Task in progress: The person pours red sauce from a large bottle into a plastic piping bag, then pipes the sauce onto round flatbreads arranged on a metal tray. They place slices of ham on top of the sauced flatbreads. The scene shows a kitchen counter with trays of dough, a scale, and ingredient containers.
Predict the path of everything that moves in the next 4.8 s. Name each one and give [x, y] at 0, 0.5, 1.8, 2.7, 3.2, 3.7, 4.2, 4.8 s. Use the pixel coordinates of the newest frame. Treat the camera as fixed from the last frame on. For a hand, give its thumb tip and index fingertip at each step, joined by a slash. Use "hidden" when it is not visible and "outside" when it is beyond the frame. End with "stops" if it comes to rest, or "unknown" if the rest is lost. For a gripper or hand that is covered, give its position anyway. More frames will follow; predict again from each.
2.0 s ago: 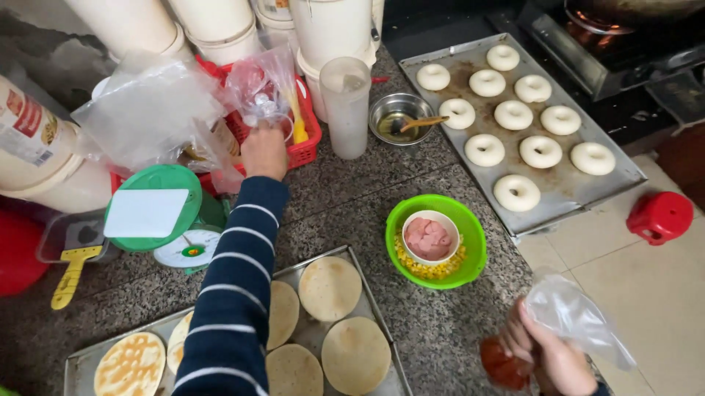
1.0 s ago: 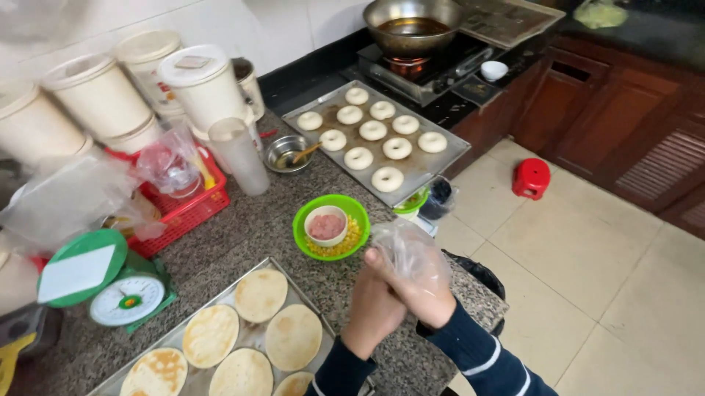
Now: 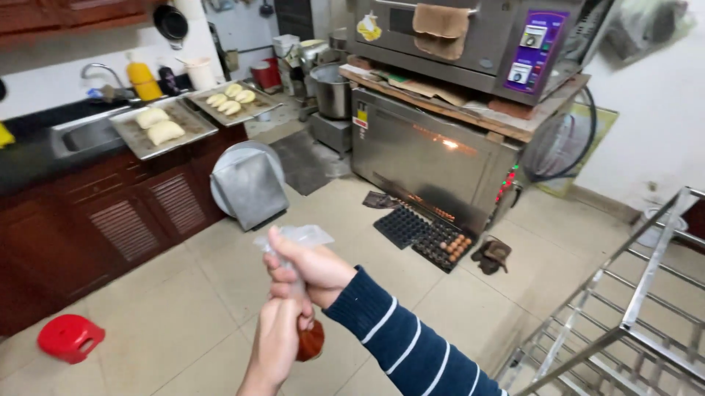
clear piping bag of red sauce: [298, 303] [308, 306] outside hidden hidden hidden hidden hidden
left hand: [298, 305]/[304, 320] [305, 324]/[321, 321] outside unknown

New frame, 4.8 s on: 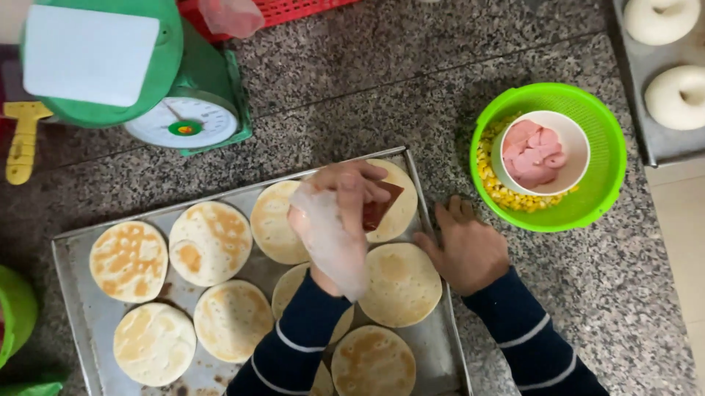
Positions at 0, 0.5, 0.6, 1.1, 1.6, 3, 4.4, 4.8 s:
clear piping bag of red sauce: [344, 217] [346, 208] [331, 196] [324, 255] [299, 267] [200, 249] [156, 284] [104, 291]
left hand: [350, 162]/[368, 190] [378, 156]/[389, 189] [355, 152]/[370, 185] [363, 205]/[368, 234] [282, 223]/[332, 228] [187, 203]/[249, 223] [158, 242]/[208, 266] [59, 256]/[140, 269]
right hand: [414, 234]/[438, 206] [430, 232]/[436, 210] [431, 234]/[436, 210] [431, 230]/[440, 216] [428, 227]/[444, 219] [435, 224]/[449, 217] [448, 220]/[465, 221] [452, 220]/[469, 223]

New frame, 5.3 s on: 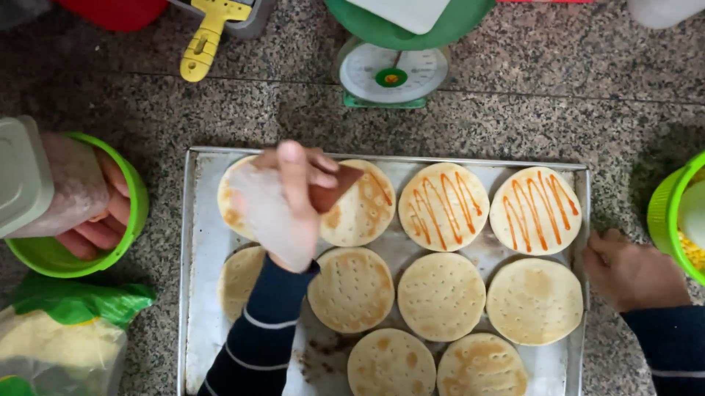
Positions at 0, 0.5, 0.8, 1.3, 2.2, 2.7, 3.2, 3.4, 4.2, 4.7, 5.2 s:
clear piping bag of red sauce: [292, 201] [280, 249] [255, 246] [237, 264] [171, 223] [192, 240] [117, 241] [169, 272] [117, 264] [151, 334] [189, 359]
left hand: [297, 148]/[338, 188] [263, 187]/[310, 228] [236, 203]/[302, 223] [254, 218]/[290, 239] [141, 168]/[218, 193] [189, 181]/[228, 206] [117, 182]/[168, 218] [99, 266]/[201, 244] [95, 212]/[158, 243] [122, 294]/[204, 296] [190, 303]/[221, 296]
right hand: [584, 252]/[598, 260] [501, 242]/[494, 230] [423, 260]/[419, 250] [404, 269]/[401, 259] [384, 274]/[377, 263] [378, 278]/[371, 266] [377, 275]/[369, 262] [375, 277]/[368, 266] [370, 284]/[359, 272] [370, 301]/[359, 288] [376, 318]/[365, 303]

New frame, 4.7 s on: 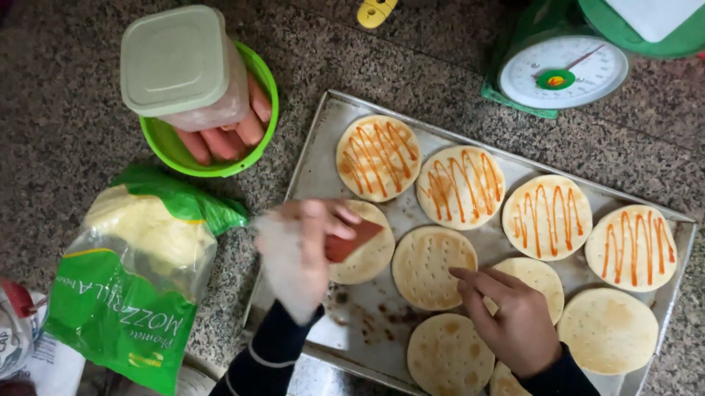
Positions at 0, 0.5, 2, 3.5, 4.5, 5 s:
clear piping bag of red sauce: [308, 246] [312, 283] [256, 296] [400, 283] [350, 301] [369, 324]
left hand: [309, 198]/[348, 229] [331, 231]/[349, 235] [267, 240]/[284, 268] [430, 253]/[439, 270] [380, 255]/[386, 265] [383, 285]/[402, 310]
right hand: [463, 286]/[451, 271] [466, 303]/[454, 286] [451, 318]/[440, 303] [514, 351]/[502, 331] [496, 353]/[486, 335] [504, 365]/[493, 350]

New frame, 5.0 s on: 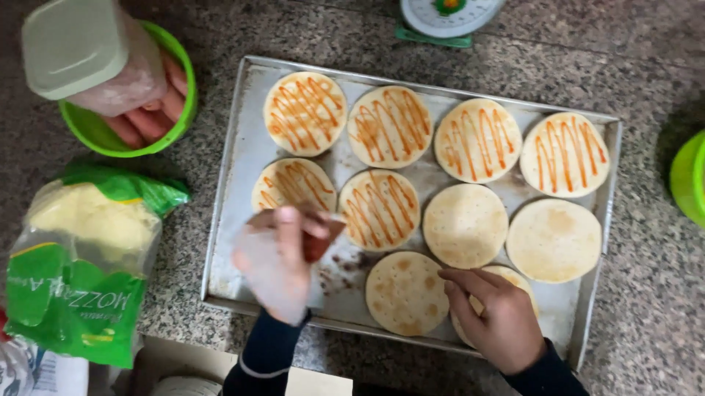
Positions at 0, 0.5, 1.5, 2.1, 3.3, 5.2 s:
clear piping bag of red sauce: [284, 249] [475, 254] [460, 288] [441, 275] [593, 265] [525, 245]
left hand: [286, 205]/[323, 236] [507, 212]/[486, 258] [435, 227]/[448, 246] [486, 229]/[469, 244] [633, 230]/[610, 273] [560, 206]/[550, 239]
right hand: [450, 285]/[441, 275] [525, 296]/[514, 285] [535, 299]/[524, 285] [523, 302]/[513, 287] [575, 310]/[562, 296] [580, 321]/[571, 305]

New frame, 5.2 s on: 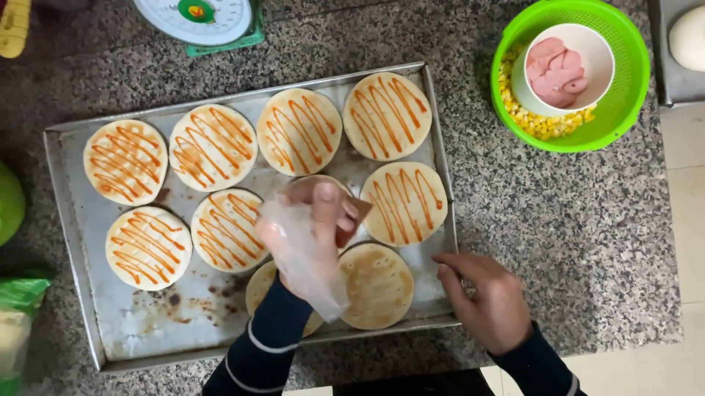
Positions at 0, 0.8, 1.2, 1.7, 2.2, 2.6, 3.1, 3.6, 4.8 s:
clear piping bag of red sauce: [308, 236] [348, 336] [340, 343] [310, 348] [321, 375] [314, 375] [227, 369] [217, 336] [241, 394]
left hand: [314, 192]/[352, 216] [376, 282]/[389, 310] [324, 297]/[359, 312] [303, 302]/[350, 315] [299, 316]/[326, 329] [333, 316]/[312, 336] [217, 331]/[278, 343] [209, 300]/[265, 293] [244, 349]/[243, 355]
right hand: [443, 272]/[438, 258] [441, 287]/[433, 275] [441, 301]/[433, 286] [436, 303]/[427, 288] [423, 305]/[415, 290] [413, 305]/[404, 292] [398, 306]/[391, 292] [381, 306]/[373, 293] [350, 316]/[344, 301]

